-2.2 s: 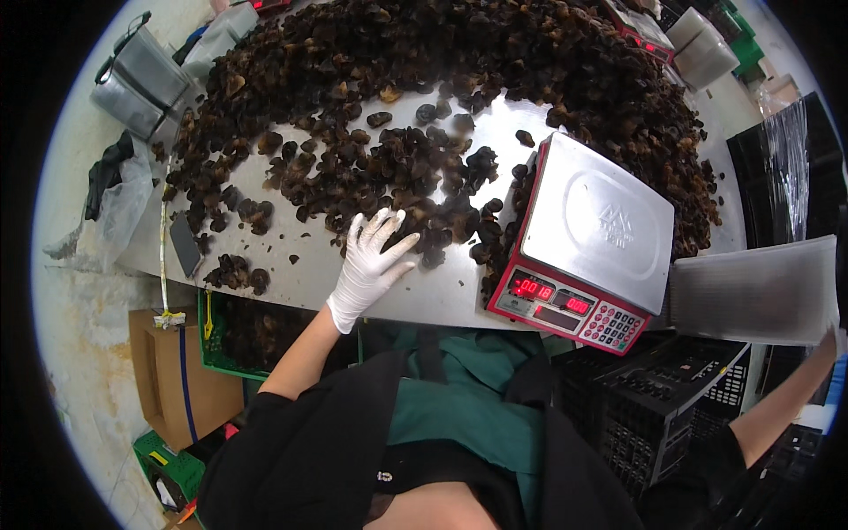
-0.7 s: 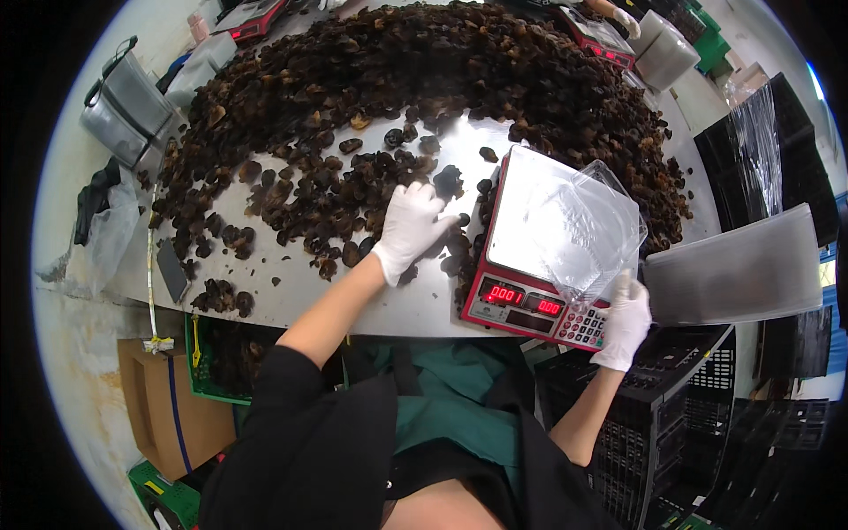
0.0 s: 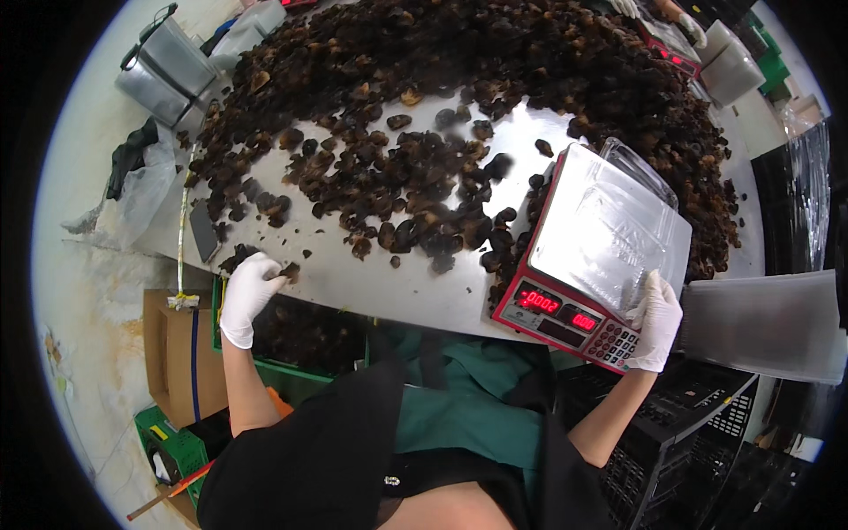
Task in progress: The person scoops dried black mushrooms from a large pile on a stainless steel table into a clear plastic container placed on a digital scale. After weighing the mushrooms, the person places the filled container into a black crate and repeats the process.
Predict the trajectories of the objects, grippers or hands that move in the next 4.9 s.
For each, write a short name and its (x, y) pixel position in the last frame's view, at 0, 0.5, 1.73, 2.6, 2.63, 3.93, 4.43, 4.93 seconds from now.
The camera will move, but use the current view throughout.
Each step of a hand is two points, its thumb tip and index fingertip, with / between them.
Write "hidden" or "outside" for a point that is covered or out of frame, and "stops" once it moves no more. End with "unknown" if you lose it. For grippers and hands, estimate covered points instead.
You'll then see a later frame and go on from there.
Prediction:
clear plastic clamshell container: (616, 228) (618, 236) (614, 215) (597, 217) stops
handful of black mushrooms: (440, 228) (440, 228) (605, 228) (591, 245) stops
left hand: (283, 283)/(277, 271) (457, 206)/(459, 173) (594, 239)/(611, 234) (390, 188)/(396, 156) (394, 189)/(400, 155) (534, 196)/(552, 178) (466, 195)/(475, 161) (438, 182)/(438, 173)
right hand: (654, 272)/(645, 277) (675, 285)/(671, 282) (627, 269)/(635, 266) (472, 246)/(498, 225) (473, 245)/(496, 226) (628, 267)/(641, 256) (658, 274)/(666, 266) (650, 282)/(655, 273)

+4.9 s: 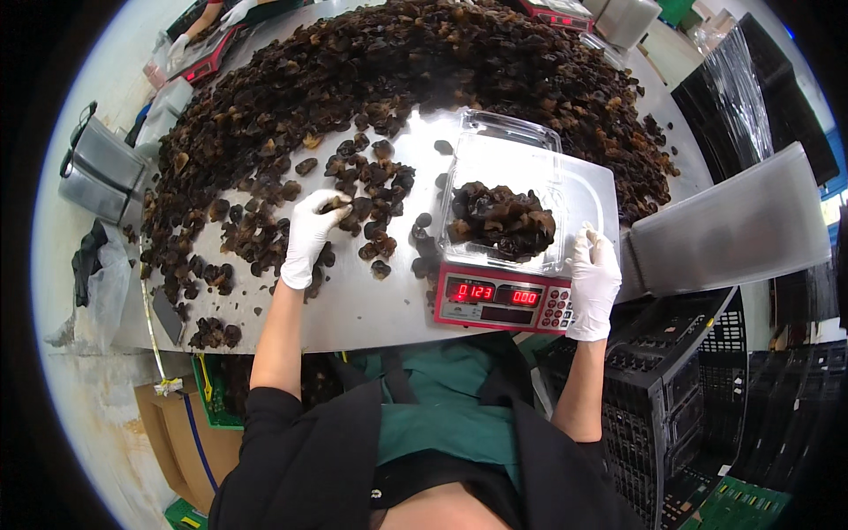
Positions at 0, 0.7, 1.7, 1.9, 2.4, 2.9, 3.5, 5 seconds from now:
clear plastic clamshell container: (504, 193) (506, 195) (504, 197) (504, 197) (507, 195) (508, 186) (491, 209) hidden
left hand: (350, 211)/(348, 203) (488, 238)/(505, 218) (413, 171)/(412, 164) (388, 251)/(387, 235) (463, 189)/(459, 168) (453, 126)/(450, 100) (428, 251)/(420, 223) (395, 236)/(401, 222)
right hand: (581, 239)/(586, 228) (564, 236)/(571, 220) (580, 248)/(587, 240) (584, 249)/(585, 242) (569, 252)/(575, 240) (566, 247)/(545, 262) (570, 269)/(573, 240) unknown

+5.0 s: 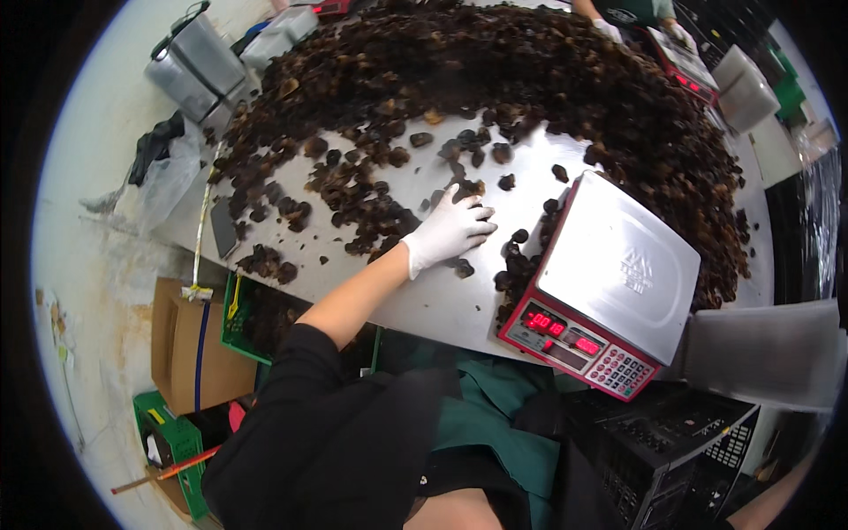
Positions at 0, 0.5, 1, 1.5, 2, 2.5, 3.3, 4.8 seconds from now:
handful of black mushrooms: hidden (454, 213) (454, 213) (462, 219) (456, 209) (605, 251) (593, 270) (593, 270)
left hand: (482, 239)/(493, 228) (345, 215)/(344, 209) (405, 224)/(391, 192) (476, 258)/(485, 213) (475, 228)/(472, 214) (588, 313)/(607, 299) (458, 233)/(462, 212) (467, 186)/(478, 164)

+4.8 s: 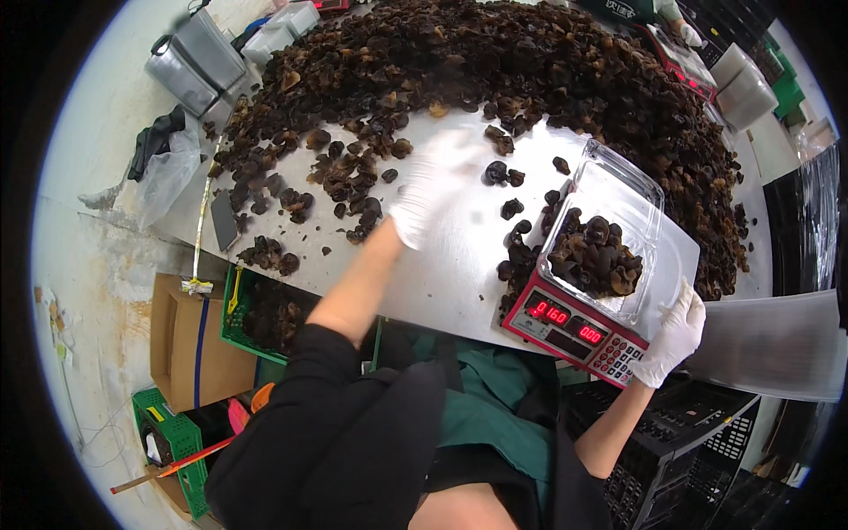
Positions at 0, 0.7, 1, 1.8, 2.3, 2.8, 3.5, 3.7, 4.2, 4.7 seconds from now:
left hand: (474, 176)/(485, 154) (498, 188)/(515, 165) (606, 271)/(644, 261) (574, 252)/(593, 217) (498, 187)/(511, 177) (591, 212)/(605, 200) (588, 250)/(596, 239) (591, 278)/(586, 268) (586, 266)/(585, 258) (594, 265)/(592, 260)
right hand: (685, 290)/(684, 285) (665, 298)/(661, 294) (646, 290)/(651, 283) (646, 295)/(648, 286) (662, 303)/(659, 296) (652, 303)/(652, 295) (641, 304)/(645, 303) stops

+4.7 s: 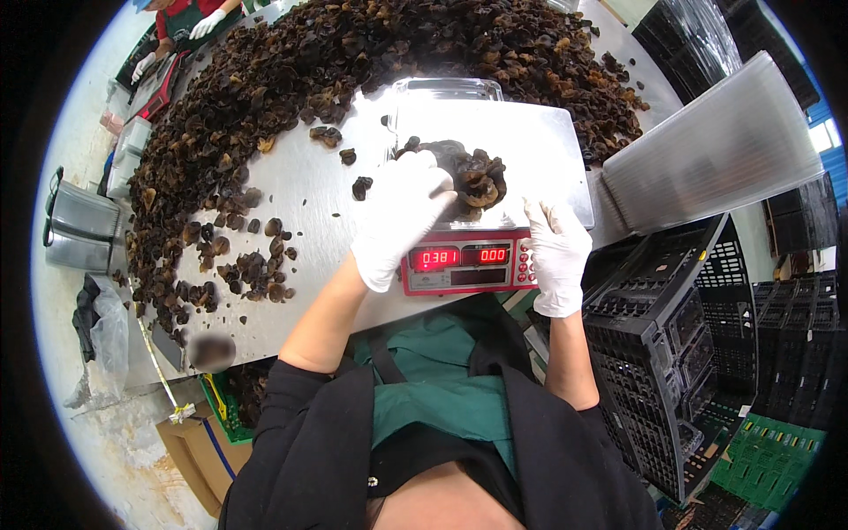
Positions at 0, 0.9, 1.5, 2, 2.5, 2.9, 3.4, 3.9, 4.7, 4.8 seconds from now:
clear plastic clamshell container: (448, 156) (448, 158) (438, 178) (755, 334) (708, 391) (708, 392) (708, 392) (708, 392) hidden hidden
handful of black mushrooms: (466, 178) (466, 178) (436, 178) (742, 324) hidden hidden hidden hidden hidden hidden
left hand: (447, 194)/(442, 190) (347, 150)/(348, 125) (375, 216)/(360, 175) (365, 221)/(361, 186) (336, 215)/(342, 196) (347, 197)/(358, 183) (331, 202)/(340, 187) (335, 207)/(344, 194) (460, 82)/(471, 68) (519, 93)/(536, 79)
right hand: (525, 206)/(530, 199) (512, 193)/(509, 187) (501, 217)/(493, 203) (789, 342)/(787, 325) (707, 379)/(709, 384) (674, 429)/(671, 441) (683, 436)/(682, 441) (664, 416)/(670, 427) unknown

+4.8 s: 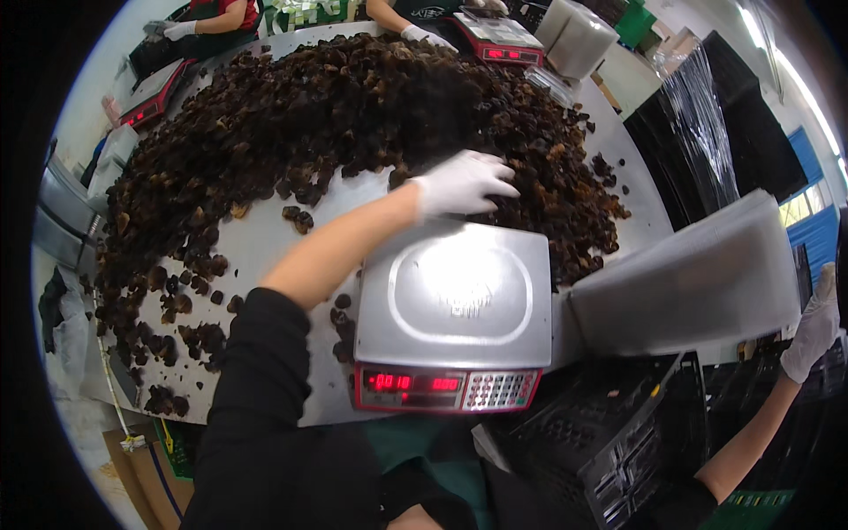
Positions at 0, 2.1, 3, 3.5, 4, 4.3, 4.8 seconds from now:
clear plastic clamshell container: hidden hidden hidden (473, 251) (457, 268) stops
left hand: (493, 208)/(514, 194) (325, 303)/(328, 273) (310, 337)/(304, 325) (308, 292)/(306, 271) (208, 384)/(204, 359) (208, 375)/(201, 353) (253, 318)/(254, 303)

